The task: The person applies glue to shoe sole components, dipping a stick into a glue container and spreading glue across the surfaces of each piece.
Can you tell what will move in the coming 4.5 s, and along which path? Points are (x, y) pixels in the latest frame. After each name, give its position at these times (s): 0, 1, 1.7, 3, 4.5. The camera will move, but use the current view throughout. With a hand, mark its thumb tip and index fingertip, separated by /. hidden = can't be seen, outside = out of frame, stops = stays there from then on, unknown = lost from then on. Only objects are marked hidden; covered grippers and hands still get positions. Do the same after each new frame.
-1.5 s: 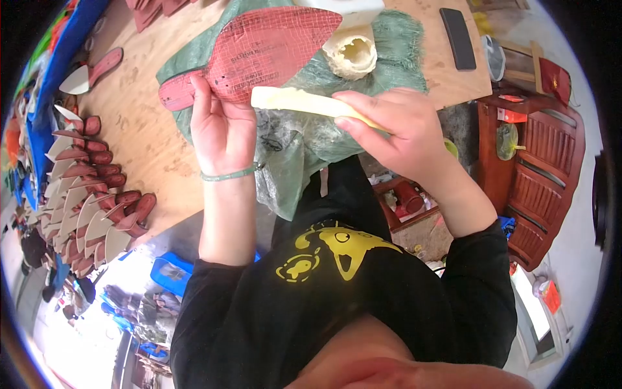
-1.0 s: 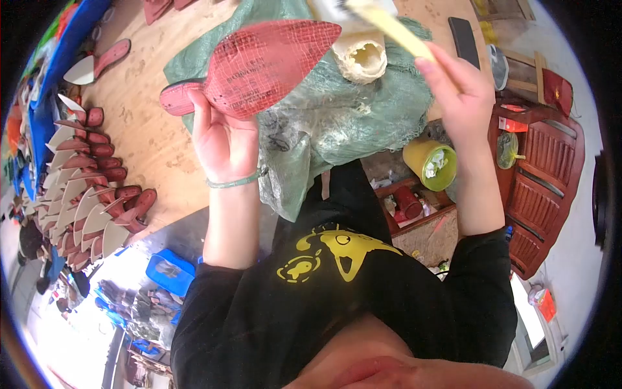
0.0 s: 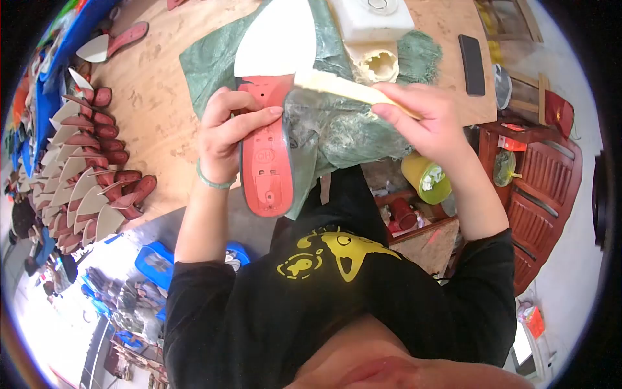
yellow glue brush: (352, 91) (354, 13) (397, 38) (419, 42) (417, 89)
red shoe sole with white pointed toe: (269, 102) (261, 108) (116, 36) stops
red shoe sole with white pointed toe: hidden hidden hidden outside (242, 79)
left hand: (271, 129)/(277, 109) (246, 141)/(244, 124) (138, 113)/(120, 106) unknown
right hand: (379, 111)/(372, 93) (380, 39)/(381, 25) (415, 58)/(414, 41) (432, 62)/(433, 46) (431, 101)/(432, 101)

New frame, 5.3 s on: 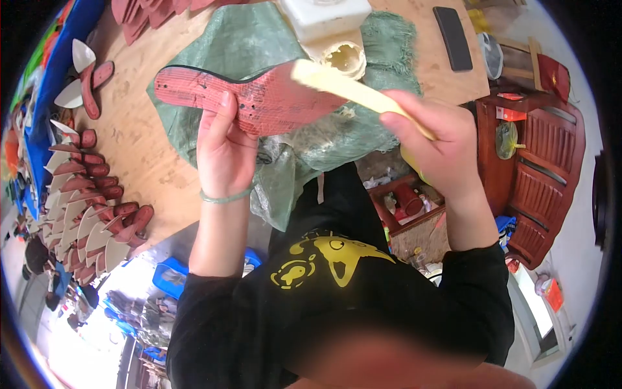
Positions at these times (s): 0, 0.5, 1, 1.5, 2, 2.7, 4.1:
yellow glue brush: (362, 95) (387, 81) (292, 122) (348, 33) (335, 36) (288, 110) outside
red shoe sole with white pointed toe: (251, 101) (218, 91) (218, 85) (211, 92) (155, 125) (211, 118) (101, 139)
left hand: (218, 102)/(227, 84) (170, 115)/(177, 98) (177, 112)/(191, 85) (167, 129)/(172, 107) (174, 136)/(147, 126) (214, 150)/(237, 123) (109, 148)/(127, 132)
right hand: (387, 121)/(384, 97) (404, 100)/(402, 85) (326, 139)/(316, 116) (375, 58)/(376, 41) (360, 81)/(353, 85) (259, 168)/(275, 150) outside

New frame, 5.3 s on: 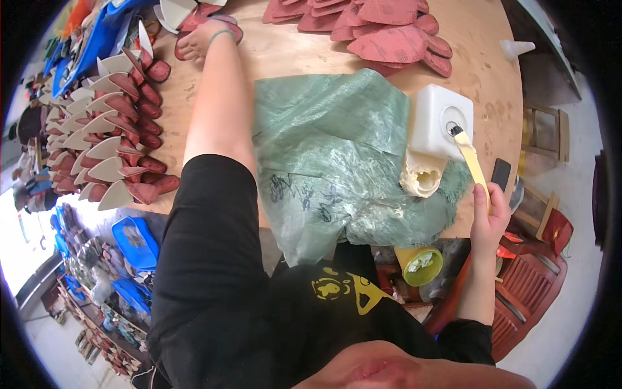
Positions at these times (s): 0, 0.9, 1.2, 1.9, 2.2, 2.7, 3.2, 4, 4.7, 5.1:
yellow glue brush: (472, 163) (483, 196) (464, 205) (459, 207) (457, 209) (452, 213) (444, 193) (448, 215) (449, 200) (393, 232)
red shoe sole with white pointed toe: hidden hidden hidden hidden (354, 89) (344, 129) (300, 170) (340, 191) (343, 185) (334, 158)
left hand: (199, 27)/(183, 47) (435, 6)/outside (381, 8)/outside unknown
right hand: (477, 188)/(476, 189) (489, 210)/(488, 211) (471, 217)/(471, 208) unknown

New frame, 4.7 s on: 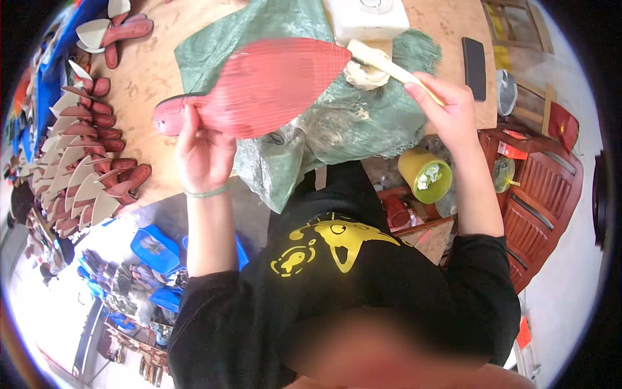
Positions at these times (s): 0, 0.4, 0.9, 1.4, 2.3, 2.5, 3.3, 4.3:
yellow glue brush: (394, 70) (308, 112) (374, 16) (318, 47) outside (254, 0) outside (403, 9)
red shoe sole with white pointed toe: (253, 92) (237, 73) (216, 79) (196, 102) (202, 106) (192, 110) (151, 88) (110, 53)
left hand: (181, 116)/(194, 98) (179, 108)/(188, 90) (164, 121)/(172, 102) (201, 130)/(200, 110) (200, 144)/(207, 117) (193, 145)/(197, 117) (160, 118)/(160, 96) (129, 64)/(105, 71)
right hand: (410, 89)/(407, 75) (349, 124)/(343, 109) (388, 38)/(389, 23) (351, 68)/(347, 56) (277, 12)/outside (279, 20)/(284, 10) (332, 4)/outside (417, 28)/(422, 24)

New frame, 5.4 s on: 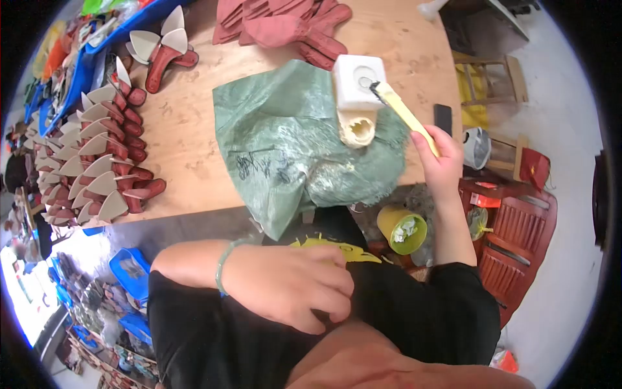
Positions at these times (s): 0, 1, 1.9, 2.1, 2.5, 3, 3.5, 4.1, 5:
yellow glue brush: (408, 117) (490, 217) (472, 188) (471, 179) (468, 157) (457, 111) (450, 97) (461, 129) (453, 128)
red shoe sole with white pointed toe: (292, 33) (292, 33) (292, 33) (292, 33) (292, 33) (292, 33) (292, 33) (292, 33) (285, 7)
left hand: (307, 328)/(323, 326) outside outside outside (379, 257)/(357, 243) (161, 75)/(149, 70) (163, 69)/(147, 60) (220, 35)/(202, 18) (290, 20)/outside
right hand: (415, 134)/(419, 127) (489, 237)/(489, 223) (476, 208)/(474, 195) (474, 200)/(471, 191) (472, 176)/(470, 170) (465, 132)/(465, 131) (458, 117)/(460, 116) (464, 147)/(465, 143) (461, 144)/(460, 142)

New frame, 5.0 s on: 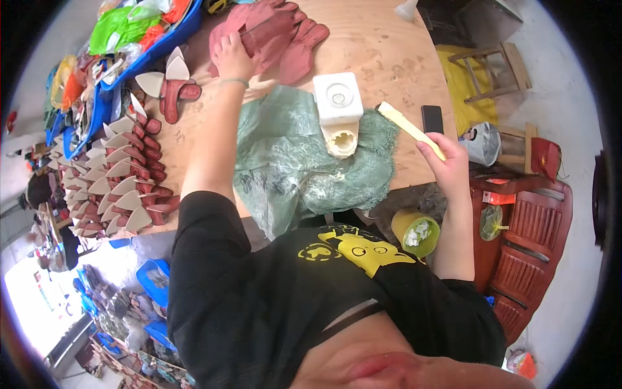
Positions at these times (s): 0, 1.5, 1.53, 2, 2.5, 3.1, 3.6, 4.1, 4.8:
yellow glue brush: (412, 129) (350, 149) (350, 147) (359, 153) (367, 158) (375, 170) (387, 182) (388, 165) (405, 117)
red shoe sole with white pointed toe: (260, 41) (240, 213) (246, 212) (278, 209) (305, 190) (305, 181) (292, 170) (297, 179) (270, 198)
left hand: (264, 53)/(238, 37) (234, 228)/(227, 212) (239, 227)/(233, 211) (272, 214)/(268, 203) (287, 192)/(285, 187) (276, 186)/(285, 178) (255, 194)/(263, 184) (259, 213)/(270, 202) (257, 219)/(257, 203)
right hand: (420, 144)/(423, 142) (360, 152)/(372, 149) (359, 150)/(371, 147) (368, 160)/(378, 157) (376, 167)/(384, 165) (390, 183)/(387, 174) (404, 193)/(399, 183) (406, 182)/(402, 172) (423, 138)/(420, 129)

